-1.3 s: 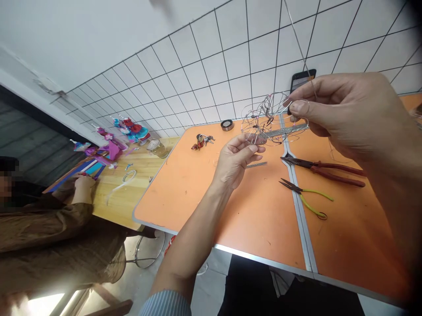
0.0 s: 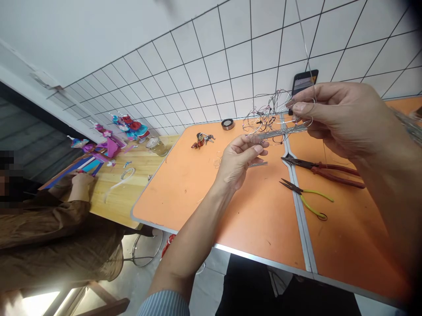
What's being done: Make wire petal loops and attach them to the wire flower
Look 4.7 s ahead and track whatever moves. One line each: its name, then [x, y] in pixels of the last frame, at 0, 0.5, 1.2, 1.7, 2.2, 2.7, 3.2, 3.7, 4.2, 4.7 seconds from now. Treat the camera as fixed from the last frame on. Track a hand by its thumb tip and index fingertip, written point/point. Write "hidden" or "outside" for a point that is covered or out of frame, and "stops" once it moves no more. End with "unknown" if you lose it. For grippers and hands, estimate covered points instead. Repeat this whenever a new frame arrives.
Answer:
left hand: [268, 145]/[257, 142] [266, 144]/[256, 140] [264, 144]/[255, 138] [261, 141]/[254, 136] [262, 140]/[257, 138] [259, 139]/[252, 132] [259, 139]/[254, 133] stops

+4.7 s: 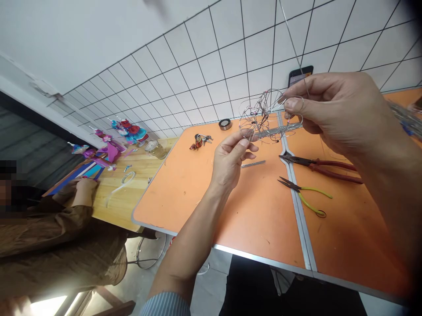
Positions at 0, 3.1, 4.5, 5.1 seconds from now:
wire flower: [261, 115] [304, 132] [316, 137] [316, 137]
thin silver wire piece: [299, 90] [323, 116] hidden [305, 148]
left hand: [253, 138]/[251, 133] [244, 142]/[242, 138] [301, 141]/[307, 145] [286, 153]/[278, 155]
right hand: [281, 106]/[277, 101] [322, 121]/[316, 123] unknown

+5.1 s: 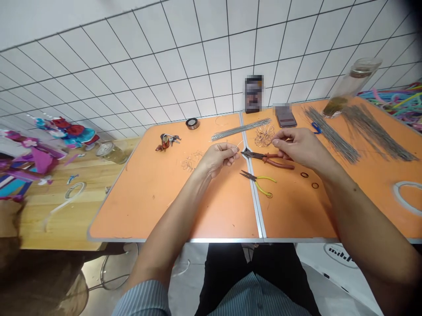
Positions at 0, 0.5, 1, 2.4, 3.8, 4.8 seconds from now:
thin silver wire piece: [257, 145] [254, 154] [256, 154] [253, 148] [246, 155] [251, 161]
left hand: [243, 150]/[238, 152] [249, 159]/[242, 157] [245, 160]/[244, 155] [238, 147]/[240, 145] [234, 148]/[232, 153] [250, 162]/[248, 165]
right hand: [273, 142]/[272, 145] [260, 144]/[266, 146] [261, 146]/[266, 149] [261, 148]/[264, 150] [254, 148]/[257, 156] [256, 156]/[250, 151]

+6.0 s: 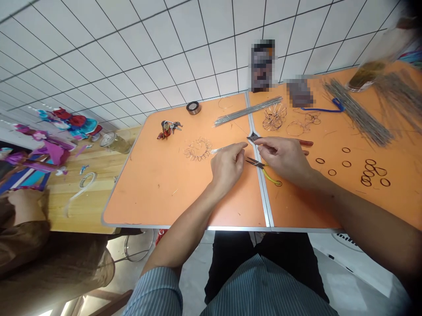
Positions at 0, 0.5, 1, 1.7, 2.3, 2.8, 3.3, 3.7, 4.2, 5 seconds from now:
thin silver wire piece: [251, 146] [251, 146] [251, 144] [253, 145] [287, 128] [291, 124] [295, 120] [280, 120] [268, 134] [259, 141]
thin silver wire piece: hidden hidden hidden hidden hidden hidden [270, 104] [274, 115] [263, 133] [252, 138]
left hand: [241, 152]/[249, 146] [240, 153]/[249, 150] [239, 152]/[249, 144] [245, 148]/[248, 155] [250, 115]/[249, 115] unknown
right hand: [265, 147]/[254, 144] [262, 149]/[250, 148] [263, 149]/[251, 150] [263, 146]/[255, 147] [293, 129]/[286, 129] [299, 127]/[290, 129] [301, 123]/[293, 123] [286, 121]/[279, 117] [275, 134]/[268, 138] [257, 139]/[261, 142]

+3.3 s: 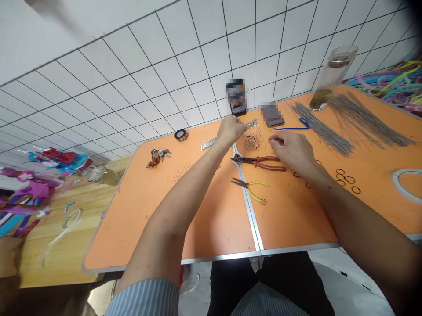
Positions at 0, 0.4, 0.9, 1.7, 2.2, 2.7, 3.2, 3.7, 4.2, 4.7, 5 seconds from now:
thin silver wire piece: [269, 140] [253, 143] [245, 156] [237, 164] [238, 164] [242, 158] [240, 161] [240, 170] [208, 215] [210, 211] [210, 211]
thin silver wire piece: [246, 128] [248, 139] [241, 156] [231, 161] [234, 161] [227, 152] [230, 156] [216, 158] [193, 151] [166, 153] [160, 157]
left hand: [243, 131]/[242, 128] [241, 144]/[243, 148] [232, 158]/[235, 164] [220, 159]/[224, 164] [225, 164]/[227, 169] [217, 153]/[217, 157] [225, 156]/[226, 153] [211, 150]/[210, 154] [194, 143]/[193, 148] [155, 139]/[157, 141] [150, 144]/[151, 147]
right hand: [275, 142]/[269, 142] [258, 144]/[253, 139] [251, 155]/[246, 159] [235, 162]/[240, 163] [240, 163]/[239, 166] [244, 156]/[243, 159] [239, 159]/[242, 159] [240, 167]/[242, 168] [224, 197]/[225, 197] [214, 197]/[211, 198] [216, 199]/[211, 198]

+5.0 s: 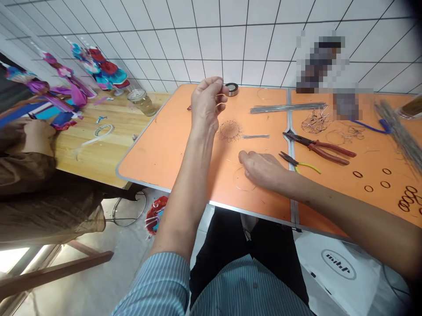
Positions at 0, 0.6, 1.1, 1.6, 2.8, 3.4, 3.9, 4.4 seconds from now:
thin silver wire piece: [244, 175] [264, 158] [271, 149] [279, 141] [278, 134] [280, 134] stops
thin silver wire piece: [223, 97] [260, 155] [270, 147] [277, 140] [277, 133] [280, 133] [282, 131] [285, 133]
red-handled pliers: [316, 147] [316, 147] [316, 147] [316, 147] [308, 144] [299, 140] [294, 138] [292, 138]
left hand: [222, 76]/[220, 81] [263, 150]/[262, 146] [270, 141]/[267, 144] [274, 128]/[271, 130] [274, 125]/[272, 126] [274, 123]/[271, 125] [277, 128]/[275, 130] [278, 130]/[274, 132]
right hand: [255, 167]/[246, 165] [262, 156]/[266, 149] [286, 151]/[287, 145] [317, 156]/[325, 148] [308, 149]/[297, 156] [300, 150]/[293, 146] [295, 147]/[288, 145] unknown

